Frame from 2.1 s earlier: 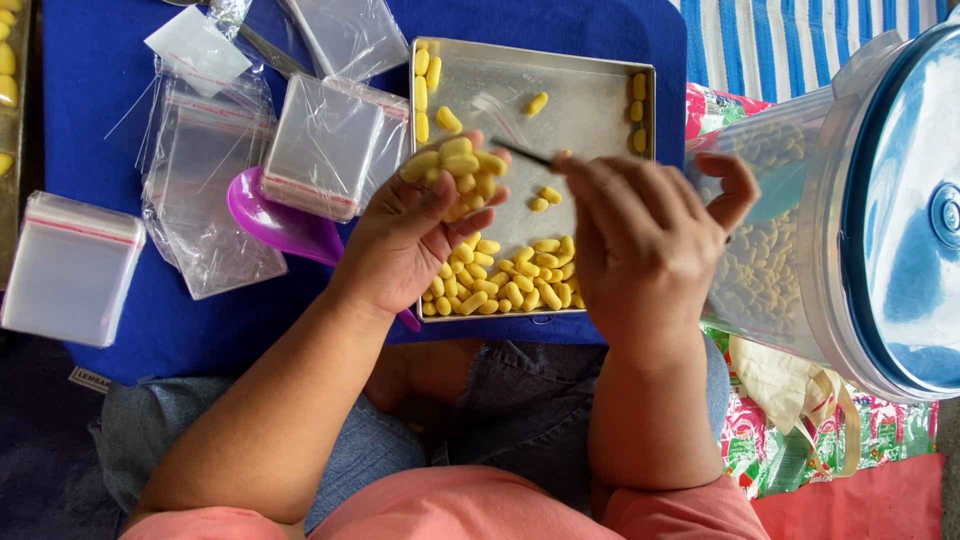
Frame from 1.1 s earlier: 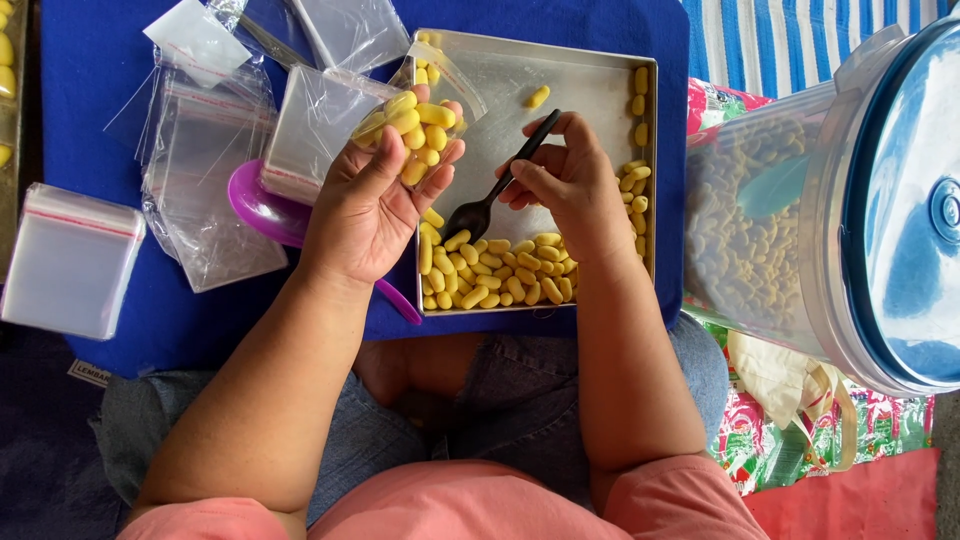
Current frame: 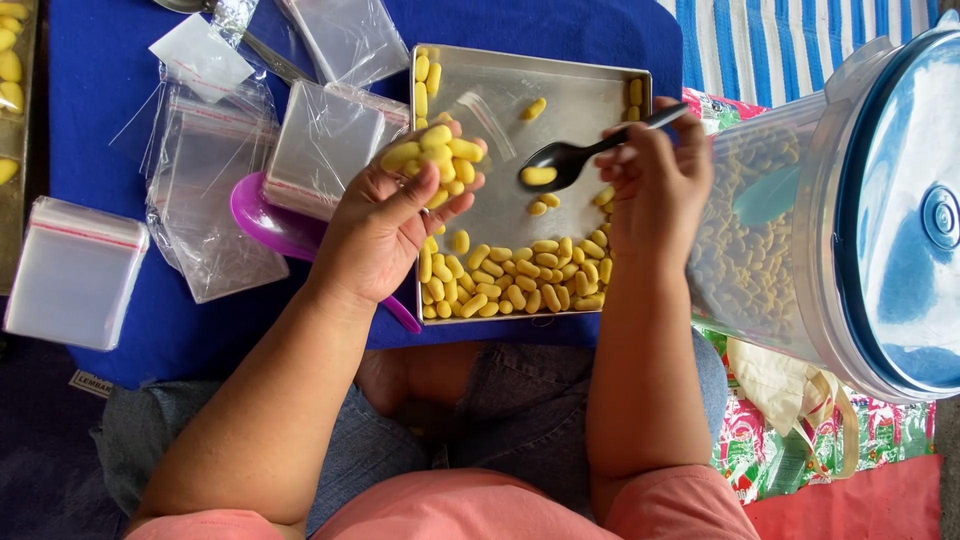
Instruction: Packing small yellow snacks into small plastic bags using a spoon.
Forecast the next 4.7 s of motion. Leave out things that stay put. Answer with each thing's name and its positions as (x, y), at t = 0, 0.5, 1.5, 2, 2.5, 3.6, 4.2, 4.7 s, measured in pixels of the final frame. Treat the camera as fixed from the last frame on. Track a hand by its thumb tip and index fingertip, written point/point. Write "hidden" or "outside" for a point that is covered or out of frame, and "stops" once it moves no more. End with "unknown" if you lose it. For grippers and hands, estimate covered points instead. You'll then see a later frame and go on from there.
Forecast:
black plastic spoon: (591, 150) (628, 176) (554, 156) (493, 189) (660, 138) (610, 190) (600, 208) (598, 205)
small clear bag full of yellow snacks: (441, 160) (483, 201) (425, 141) (418, 131) (457, 174) (482, 193) stops
left hand: (432, 178)/(447, 127) (470, 213)/(498, 172) (434, 177)/(417, 129) (428, 174)/(407, 123) (472, 214)/(463, 154) (492, 235)/(485, 181) (490, 236)/(479, 166) (498, 237)/(488, 171)
right hand: (640, 132)/(662, 101) (674, 172)/(759, 157) (607, 130)/(626, 127) (534, 156)/(548, 145) (749, 126)/(779, 116) (674, 214)/(731, 218) (683, 253)/(747, 253) (659, 222)/(720, 218)

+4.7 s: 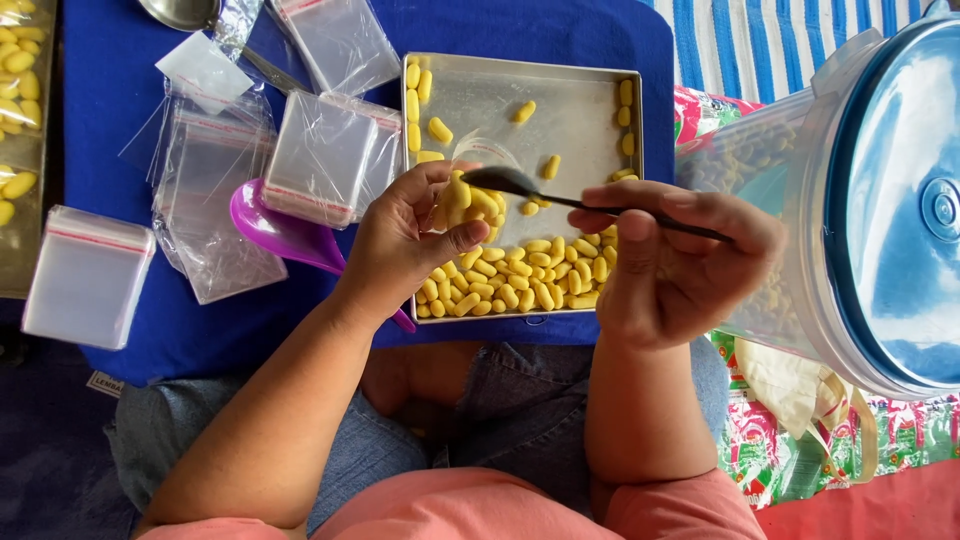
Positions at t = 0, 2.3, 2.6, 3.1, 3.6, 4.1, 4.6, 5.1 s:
black plastic spoon: (574, 202) (668, 191) (666, 191) (677, 187) (557, 261) (542, 255) (538, 256) (533, 264)
small clear plastic bag: hidden hidden hidden (147, 31) (469, 242) (481, 245) stops
left hand: (484, 237)/(476, 173) outside (171, 112)/(110, 62) (160, 86)/(142, 73) (456, 231)/(452, 216) (472, 246)/(478, 222) (468, 245)/(477, 214) (476, 257)/(474, 216)
right hand: (635, 218)/(695, 212) (739, 185)/(762, 180) (722, 186)/(748, 181) (738, 195)/(757, 188) (564, 265)/(554, 230) (552, 262)/(545, 252) (549, 258)/(542, 251) (539, 265)/(534, 262)

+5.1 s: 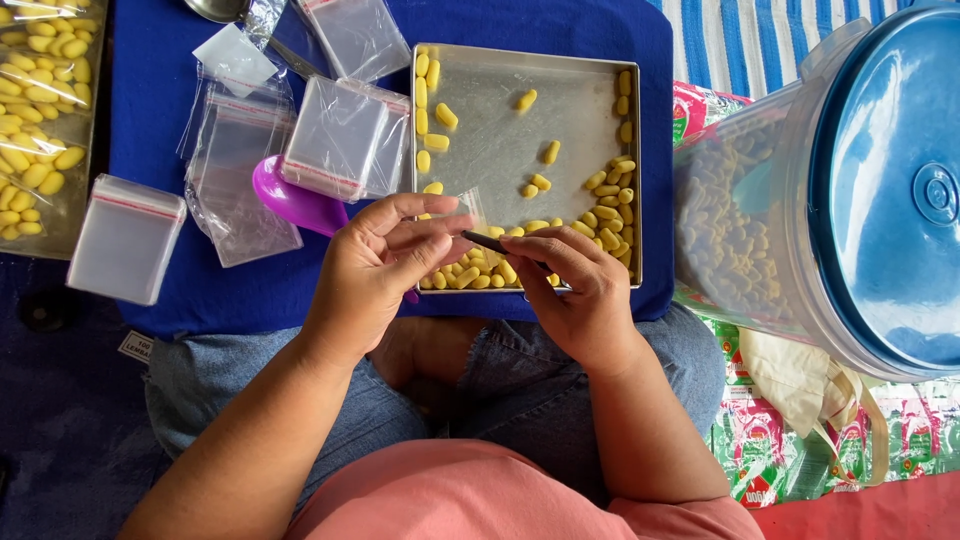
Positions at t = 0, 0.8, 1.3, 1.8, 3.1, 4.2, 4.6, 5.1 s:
black plastic spoon: (502, 246) (486, 240) (490, 243) (472, 276) (669, 193) (498, 255) (677, 194) (601, 196)
small clear plastic bag: (450, 229) (451, 247) (453, 256) (460, 257) (384, 219) (406, 214) (385, 195) (394, 213)
left hand: (446, 238)/(449, 200) (443, 225)/(478, 208) (450, 233)/(484, 215) (444, 228)/(474, 207) (382, 203)/(392, 196) (404, 192)/(417, 187) (375, 185)/(391, 178) (382, 194)/(394, 185)
right hand: (509, 248)/(503, 244) (508, 244)/(495, 239) (507, 248)/(504, 241) (490, 267)/(483, 271) (679, 183)/(706, 177) (496, 258)/(521, 242) (682, 189)/(722, 179) (618, 185)/(639, 181)

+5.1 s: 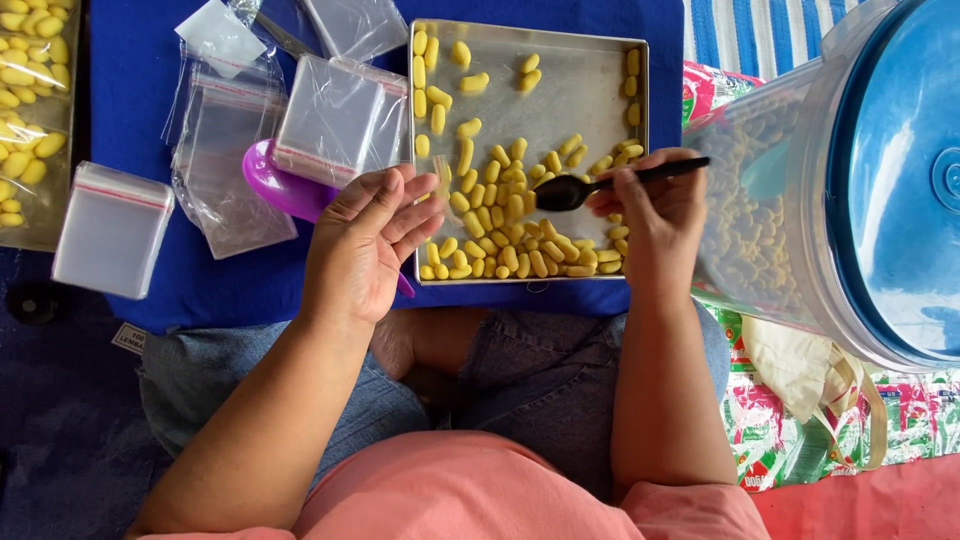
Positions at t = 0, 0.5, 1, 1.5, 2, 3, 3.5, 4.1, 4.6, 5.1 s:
black plastic spoon: (612, 181) (602, 179) (537, 192) (577, 195) (574, 192) (639, 157) (614, 149) (581, 80) (591, 124) (535, 176)
small clear plastic bag: (402, 198) (402, 202) (411, 200) (438, 194) (452, 212) (465, 125) (467, 123) (417, 72) (409, 80) (407, 110)
left hand: (391, 179)/(402, 170) (407, 181)/(408, 179) (420, 176)/(419, 178) (448, 174)/(444, 177) (450, 180)/(455, 178) (442, 117)/(476, 110) (438, 124)/(428, 80) (392, 59)/(368, 34) (371, 70)/(363, 48) (398, 88)/(392, 78)
right hand: (629, 170)/(650, 166) (634, 163)/(628, 161) (571, 181)/(585, 165) (631, 182)/(652, 165) (624, 180)/(649, 165) (689, 169)/(715, 162) (661, 172)/(674, 169) (600, 92)/(601, 75) (623, 125)/(613, 124) (557, 170)/(548, 169)

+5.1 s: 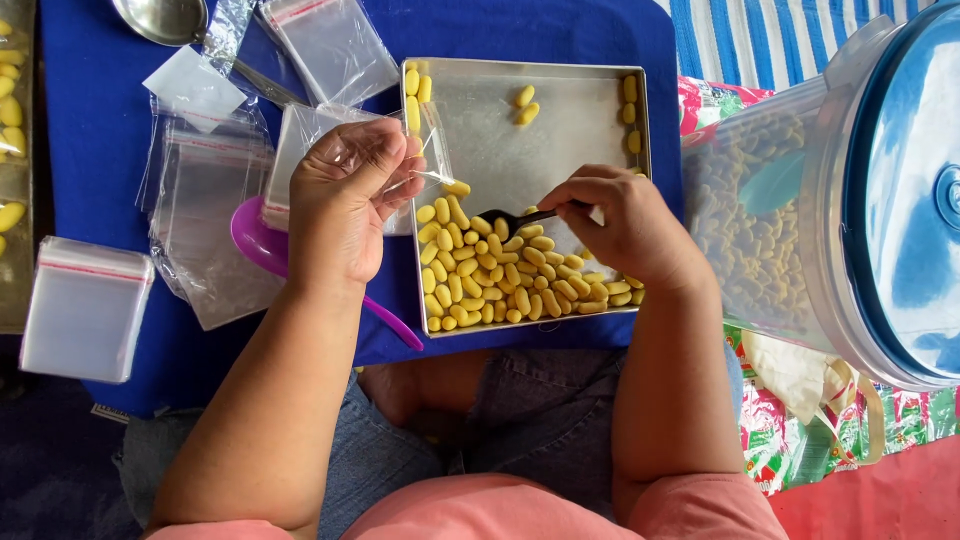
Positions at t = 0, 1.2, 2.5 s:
black plastic spoon: (537, 216) (571, 173) (522, 190)
small clear plastic bag: (405, 158) (452, 187) (462, 196)
left hand: (396, 137)/(387, 125) (445, 182)/(444, 164) (431, 176)/(463, 173)
right hand: (559, 210)/(550, 209) (597, 171)/(599, 165) (555, 193)/(544, 187)

